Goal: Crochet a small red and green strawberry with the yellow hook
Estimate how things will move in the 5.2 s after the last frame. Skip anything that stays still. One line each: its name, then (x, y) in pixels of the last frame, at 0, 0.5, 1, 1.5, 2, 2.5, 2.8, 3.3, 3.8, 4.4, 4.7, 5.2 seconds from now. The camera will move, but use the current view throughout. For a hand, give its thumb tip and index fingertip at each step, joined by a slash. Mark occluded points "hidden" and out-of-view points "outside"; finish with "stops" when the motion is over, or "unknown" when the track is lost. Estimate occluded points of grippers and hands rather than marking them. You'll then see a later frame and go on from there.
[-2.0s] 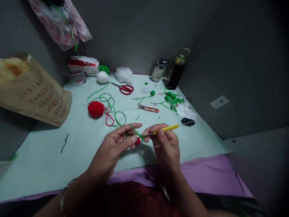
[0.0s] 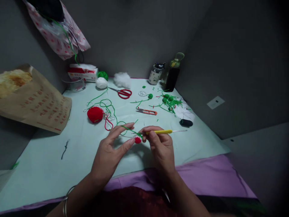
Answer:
yellow crochet hook: (163, 132) (160, 131) (160, 136) (141, 138) (126, 127) (117, 129) hidden hidden hidden hidden hidden (117, 128)
red and green crochet strawberry: (138, 139) (135, 136) (129, 131) (133, 107) (132, 114) (127, 117) (127, 120) (128, 121) (130, 122) (130, 122) (129, 122) (128, 120)
green working yarn strand: (117, 122) (104, 114) (108, 109) (104, 103) (108, 104) stops
left hand: (136, 138)/(134, 127) (133, 142)/(131, 122) (132, 130)/(129, 117) (131, 107)/(135, 105) (133, 110)/(132, 108) (129, 114)/(129, 110) (128, 114)/(127, 106) (128, 114)/(127, 106) (130, 117)/(128, 108) (130, 117)/(128, 109) (130, 116)/(128, 109) (131, 117)/(129, 118)
right hand: (150, 132)/(144, 131) (147, 129)/(142, 129) (141, 131)/(133, 129) (135, 122)/(125, 117) (133, 111)/(135, 108) (127, 115)/(129, 114) (127, 117)/(126, 116) (126, 118)/(129, 120) (129, 117)/(128, 112) (129, 117)/(128, 109) stops

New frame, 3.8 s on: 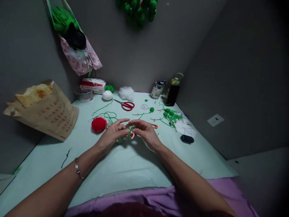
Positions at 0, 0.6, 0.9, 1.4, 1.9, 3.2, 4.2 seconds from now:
left hand: (131, 129)/(131, 120) (131, 130)/(130, 122) (132, 129)/(130, 122) (132, 130)/(130, 131) (131, 128)/(128, 128) (136, 137)/(137, 130) (133, 134)/(131, 133)
right hand: (131, 130)/(130, 125) (130, 130)/(130, 122) (131, 130)/(131, 122) (131, 129)/(132, 121) (136, 123)/(136, 119) (135, 130)/(135, 132) (139, 123)/(139, 126)

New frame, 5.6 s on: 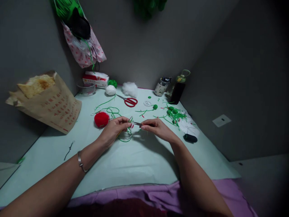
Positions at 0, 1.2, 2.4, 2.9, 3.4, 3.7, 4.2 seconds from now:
yellow crochet hook: hidden hidden (125, 149) (136, 171) (161, 162) (176, 143) (174, 148)
red and green crochet strawberry: (131, 126) (133, 128) (135, 124) (141, 132) (148, 142) (152, 152) (150, 158)
orange thread snips: (140, 124) (139, 126) (153, 123) stops
green working yarn strand: (115, 113) (115, 113) (113, 117) (119, 125) (121, 129) stops
left hand: (134, 124)/(130, 123) (135, 128)/(132, 127) (135, 127)/(132, 125) (138, 140)/(138, 137) (142, 145)/(145, 143) (147, 156)/(142, 140) (151, 153)/(147, 154)
right hand: (141, 127)/(140, 130) (139, 128)/(141, 132) (132, 145)/(124, 141) (138, 152)/(132, 148) (154, 148)/(146, 146) (160, 144)/(156, 142) (159, 147)/(152, 149)

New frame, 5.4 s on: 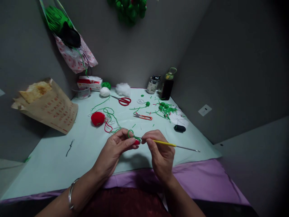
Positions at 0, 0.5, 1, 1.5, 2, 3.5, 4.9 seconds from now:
yellow crochet hook: (165, 143) (165, 139) (192, 132) (168, 143) (164, 143) (172, 153) (165, 133)
red and green crochet strawberry: (137, 142) (148, 141) (178, 131) (148, 142) (146, 139) (140, 139) (142, 140)
green working yarn strand: (115, 121) (113, 118) (129, 131) (132, 125) (116, 129) (116, 129) (113, 131)
left hand: (138, 138)/(134, 138) (135, 134)/(133, 132) (83, 106)/(80, 95) (115, 100)/(134, 117) (146, 136)/(147, 126) (143, 138)/(142, 126) (144, 137)/(144, 128)
right hand: (147, 138)/(142, 140) (152, 136)/(150, 135) (183, 126)/(181, 125) (152, 138)/(152, 137) (149, 137)/(145, 134) (153, 144)/(145, 143) (157, 132)/(151, 134)

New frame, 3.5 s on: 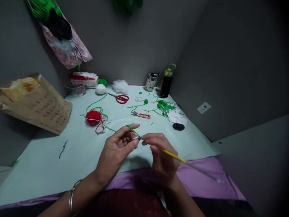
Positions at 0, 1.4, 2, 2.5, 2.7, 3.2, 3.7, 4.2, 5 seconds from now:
yellow crochet hook: (172, 155) (165, 133) (154, 166) (158, 159) (167, 137) (169, 141) (172, 141) (173, 140) (176, 137)
green working yarn strand: (111, 129) (108, 132) (110, 133) (109, 133) (108, 132) (107, 132) stops
left hand: (140, 139)/(139, 126) (142, 138)/(142, 127) (142, 139)/(140, 125) (140, 135)/(141, 127) (140, 136)/(140, 125) (138, 137)/(139, 126) (140, 137)/(140, 126) (139, 135)/(139, 125) (140, 137)/(140, 133)
right hand: (151, 145)/(142, 144) (156, 132)/(149, 134) (144, 146)/(138, 140) (147, 141)/(141, 138) (152, 135)/(145, 136) (154, 139)/(147, 138) (154, 137)/(147, 137) (153, 137)/(147, 134) (163, 133)/(156, 134)

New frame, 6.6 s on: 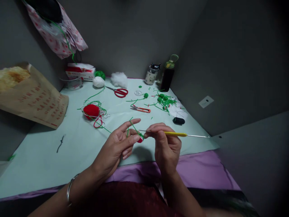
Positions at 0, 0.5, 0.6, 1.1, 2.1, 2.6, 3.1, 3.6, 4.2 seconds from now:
yellow crochet hook: (174, 134) (176, 135) (176, 135) (177, 136) (163, 134) (159, 126) (143, 158) (146, 153) (157, 122)
red and green crochet strawberry: (140, 139) (140, 138) (140, 138) (140, 138) (138, 136) (135, 134) hidden hidden (133, 132)
left hand: (143, 135)/(141, 121) (143, 135)/(137, 116) (142, 134)/(136, 115) (141, 136)/(132, 108) (140, 134)/(127, 110) (136, 133)/(128, 111) (136, 134)/(127, 112) (135, 130)/(131, 113) (135, 129)/(134, 115)
right hand: (158, 131)/(151, 132) (162, 131)/(154, 133) (162, 131)/(154, 133) (162, 133)/(153, 136) (150, 131)/(143, 131) (153, 124)/(146, 128) (136, 140)/(129, 134) (136, 135)/(130, 128) (149, 123)/(143, 125)

